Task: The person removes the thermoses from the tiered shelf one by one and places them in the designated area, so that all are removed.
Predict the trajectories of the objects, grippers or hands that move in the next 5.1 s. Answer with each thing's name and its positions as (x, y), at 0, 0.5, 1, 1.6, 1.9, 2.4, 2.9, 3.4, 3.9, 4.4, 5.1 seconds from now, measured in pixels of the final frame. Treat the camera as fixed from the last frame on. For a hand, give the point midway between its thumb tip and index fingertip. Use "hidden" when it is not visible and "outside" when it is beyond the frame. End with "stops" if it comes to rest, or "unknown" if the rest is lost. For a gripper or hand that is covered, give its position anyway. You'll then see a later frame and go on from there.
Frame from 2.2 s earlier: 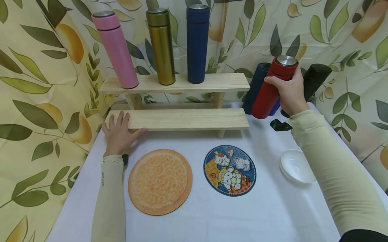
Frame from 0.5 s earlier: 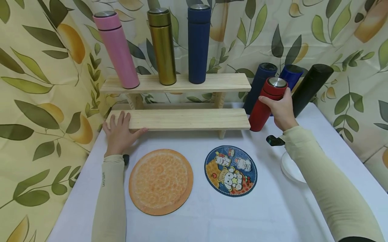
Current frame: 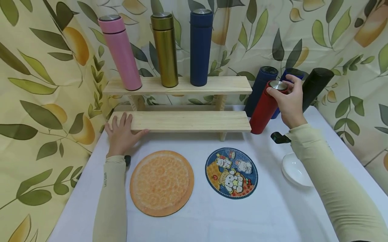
navy blue thermos with silver lid: (200, 48) (200, 48) (200, 48) (200, 48) (200, 48) (200, 48) (199, 50) (203, 56) (210, 67) (215, 87) (247, 106)
right hand: (285, 81) (282, 58) (252, 53) (222, 43) (215, 39) (204, 38) (202, 39) (204, 43) (212, 54) (217, 76) (250, 96)

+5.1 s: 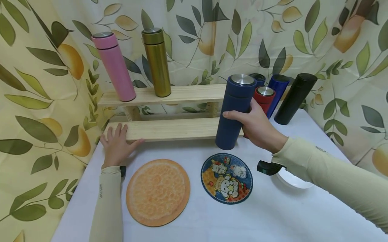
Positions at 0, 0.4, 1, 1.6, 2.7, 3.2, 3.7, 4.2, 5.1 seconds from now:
navy blue thermos with silver lid: (235, 112) (261, 114) (289, 113) (289, 110) (278, 111) (277, 111) stops
right hand: (237, 102) (262, 102) (293, 99) (294, 98) (283, 100) (285, 102) (295, 93) (302, 76) (254, 68)

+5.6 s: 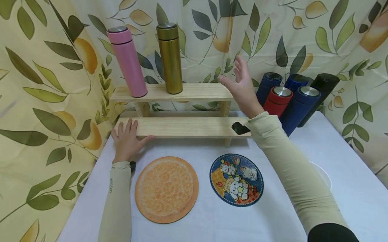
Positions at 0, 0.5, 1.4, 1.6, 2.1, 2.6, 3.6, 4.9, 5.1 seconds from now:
gold thermos: (171, 58) (171, 58) (171, 58) (171, 58) (172, 57) (174, 59) (193, 69) (248, 99) (260, 101)
right hand: (235, 66) (205, 66) (178, 55) (174, 51) (173, 56) (173, 57) (193, 67) (248, 95) (258, 97)

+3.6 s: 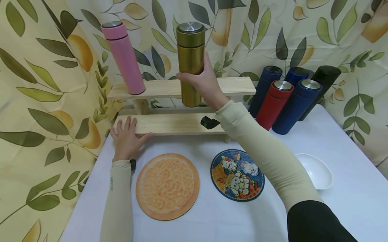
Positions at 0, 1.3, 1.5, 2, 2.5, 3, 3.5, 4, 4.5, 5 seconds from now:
gold thermos: (191, 65) (250, 95) (263, 97) (287, 105) (325, 106) (349, 108) (343, 106) (334, 109) (328, 110) (328, 110)
right hand: (191, 62) (248, 90) (258, 92) (282, 97) (316, 97) (341, 99) (339, 99) (331, 102) (325, 104) (324, 107)

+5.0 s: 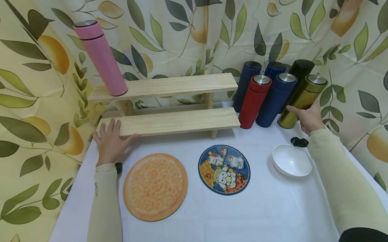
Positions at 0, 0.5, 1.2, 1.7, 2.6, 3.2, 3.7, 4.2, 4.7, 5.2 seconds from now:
gold thermos: (301, 101) (294, 104) stops
right hand: (301, 99) (317, 95) (336, 74) (323, 69) (262, 76) (221, 81) (192, 83) (167, 80) (147, 76) (127, 70)

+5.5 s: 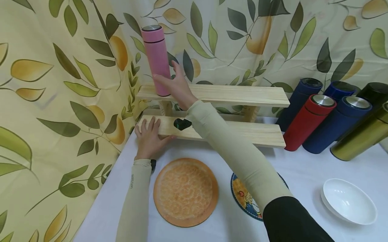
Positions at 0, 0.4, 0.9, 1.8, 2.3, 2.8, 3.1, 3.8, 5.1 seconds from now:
pink thermos: (158, 61) (158, 60) (158, 60) (169, 61) (195, 66) (224, 79) (245, 86) (296, 107) (314, 142)
right hand: (171, 67) (166, 63) (164, 67) (176, 71) (200, 78) (226, 90) (245, 98) (293, 113) (314, 144)

